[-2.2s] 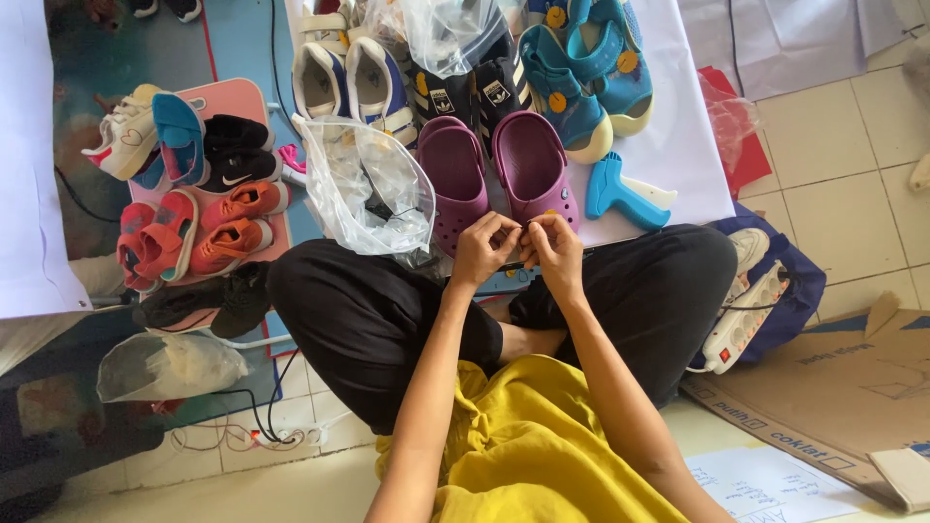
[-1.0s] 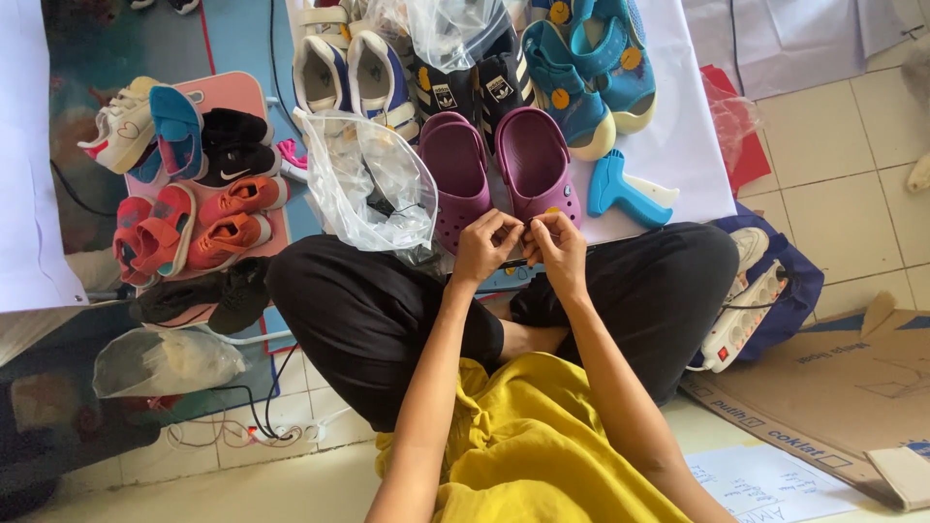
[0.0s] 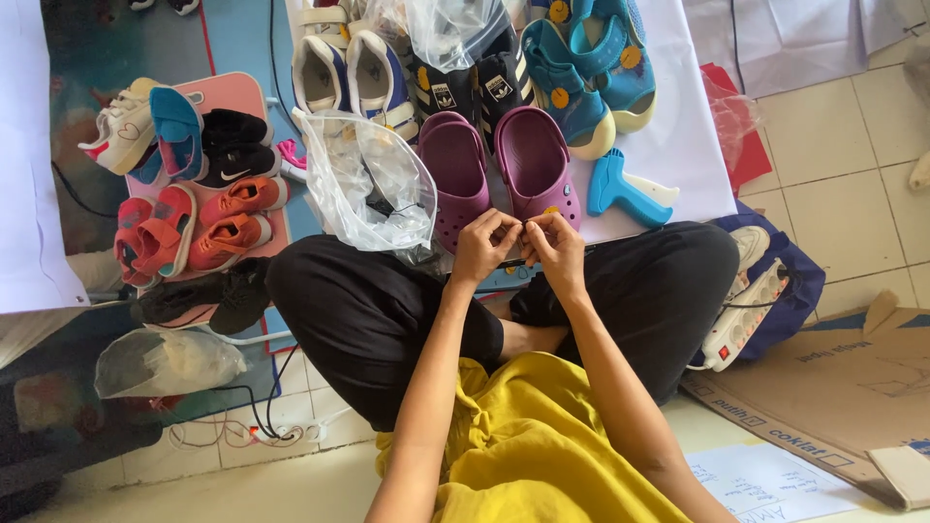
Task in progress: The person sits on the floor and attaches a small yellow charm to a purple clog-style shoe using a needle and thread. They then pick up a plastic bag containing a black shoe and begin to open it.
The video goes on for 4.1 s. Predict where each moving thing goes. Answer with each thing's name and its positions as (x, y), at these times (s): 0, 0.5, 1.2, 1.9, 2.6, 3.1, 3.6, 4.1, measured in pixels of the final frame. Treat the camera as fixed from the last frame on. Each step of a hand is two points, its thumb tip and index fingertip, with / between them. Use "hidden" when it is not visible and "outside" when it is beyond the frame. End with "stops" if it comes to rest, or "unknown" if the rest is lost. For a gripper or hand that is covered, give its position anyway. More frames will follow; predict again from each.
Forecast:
small round yellow charm on a thread: (551, 211) (550, 211) (550, 211) (551, 210) (547, 211) (540, 204) (533, 215) (530, 215)
left hand: (521, 225)/(520, 227) (522, 225)/(520, 226) (523, 225)/(520, 227) (525, 226)/(521, 225) (507, 217)/(508, 215) (532, 168)/(529, 167) (517, 159)/(509, 160) (510, 169)/(508, 169)
right hand: (532, 223)/(528, 221) (532, 223)/(528, 222) (532, 225)/(528, 220) (531, 223)/(527, 218) (542, 221)/(547, 204) (549, 215)/(549, 206) (544, 216)/(543, 215) (542, 214)/(541, 213)

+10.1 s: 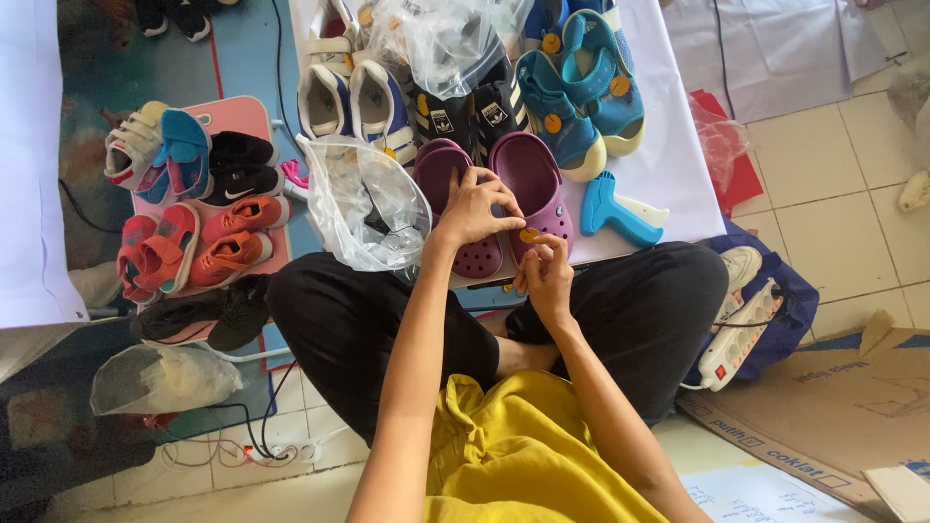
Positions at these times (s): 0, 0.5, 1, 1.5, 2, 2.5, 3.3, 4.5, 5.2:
purple clog with small charms: (532, 196) (532, 196) (532, 196) (532, 196) (532, 196) (529, 195) (527, 197) (680, 149) (688, 170)
small round yellow charm on a thread: (529, 235) (530, 234) (529, 235) (530, 234) (527, 237) (528, 238) (525, 239) (683, 192) (697, 193)
left hand: (524, 224)/(516, 219) (524, 225)/(517, 220) (523, 224)/(517, 219) (523, 224)/(516, 219) (521, 225)/(514, 221) (523, 226)/(516, 221) (525, 221)/(520, 204) (521, 226)/(537, 218) (559, 305)/(566, 306)
right hand: (535, 251)/(536, 241) (531, 250)/(533, 242) (531, 251)/(533, 243) (531, 252)/(533, 242) (495, 258)/(539, 206) (501, 242)/(539, 196) (505, 243)/(536, 203) (648, 195)/(695, 149) (668, 206)/(706, 153)

